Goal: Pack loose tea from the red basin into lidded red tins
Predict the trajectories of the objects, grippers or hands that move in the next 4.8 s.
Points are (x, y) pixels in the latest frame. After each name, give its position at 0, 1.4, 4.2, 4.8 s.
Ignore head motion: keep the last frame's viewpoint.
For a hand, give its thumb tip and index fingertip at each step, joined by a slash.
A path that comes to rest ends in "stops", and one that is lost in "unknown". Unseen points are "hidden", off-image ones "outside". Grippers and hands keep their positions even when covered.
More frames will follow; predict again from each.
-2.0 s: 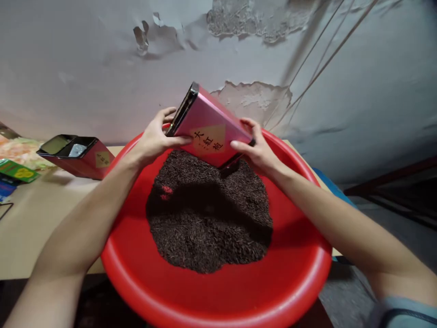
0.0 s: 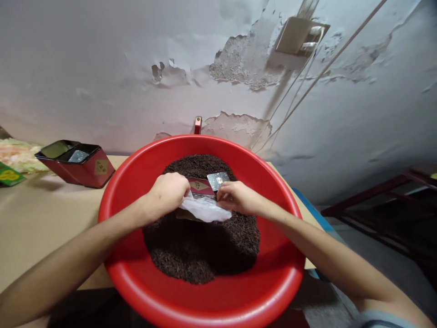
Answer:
red tea tin: (201, 194) (192, 196) (183, 209) (183, 213)
clear plastic liner bag: (204, 209) (195, 179) (160, 198) (161, 208)
white tissue: hidden hidden (332, 190) (222, 178)
left hand: (177, 195)/(182, 201) (176, 186)/(187, 171) (221, 203)/(226, 203) (224, 189)/(218, 173)
right hand: (219, 204)/(219, 204) (212, 190)/(208, 177) (323, 192)/(317, 186) (228, 177)/(226, 184)

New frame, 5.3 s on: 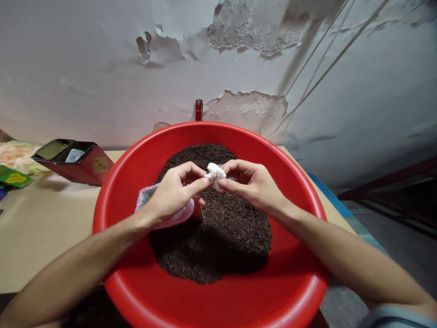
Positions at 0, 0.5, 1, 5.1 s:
white tissue: (216, 175) (219, 181) (214, 174) (245, 307)
left hand: (214, 180)/(207, 183) (213, 184)/(206, 185) (207, 182)/(197, 180) outside/(224, 320)
right hand: (219, 186)/(221, 178) (220, 199)/(225, 193) (223, 181)/(232, 179) outside/(224, 289)

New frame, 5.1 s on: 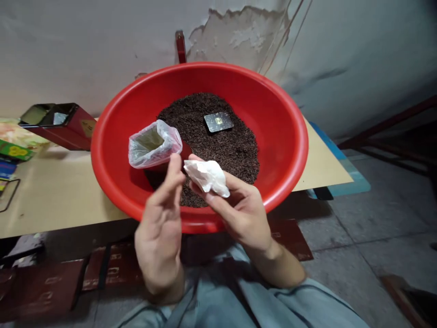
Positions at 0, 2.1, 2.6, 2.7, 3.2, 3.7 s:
white tissue: (208, 177) hidden hidden hidden (200, 176) (203, 189)

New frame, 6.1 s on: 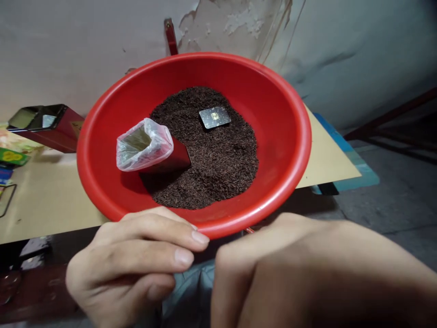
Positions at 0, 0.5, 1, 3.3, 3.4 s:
red tea tin: (156, 152) (156, 152) (159, 153) (157, 138) (159, 144)
clear plastic liner bag: (143, 145) (143, 145) (146, 145) (168, 135) (168, 140)

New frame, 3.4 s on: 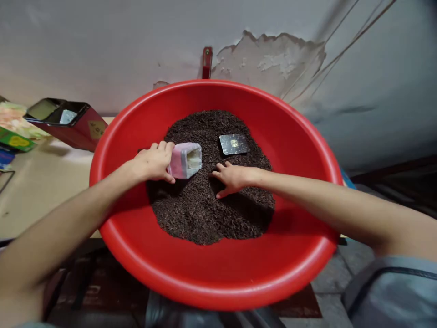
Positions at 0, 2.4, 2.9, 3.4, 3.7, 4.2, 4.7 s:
red tea tin: (175, 161) (167, 171) (167, 171) (172, 167) (172, 167) (170, 166) (164, 167)
clear plastic liner bag: (187, 160) (179, 174) (179, 172) (183, 167) stops
left hand: (175, 180)/(173, 151) (196, 159)/(188, 167) (191, 167)/(189, 150) (178, 185)/(188, 148) (181, 185)/(188, 147) (167, 183)/(187, 149) (169, 174)/(183, 138)
right hand: (218, 198)/(211, 175) (209, 149)/(191, 161) unknown

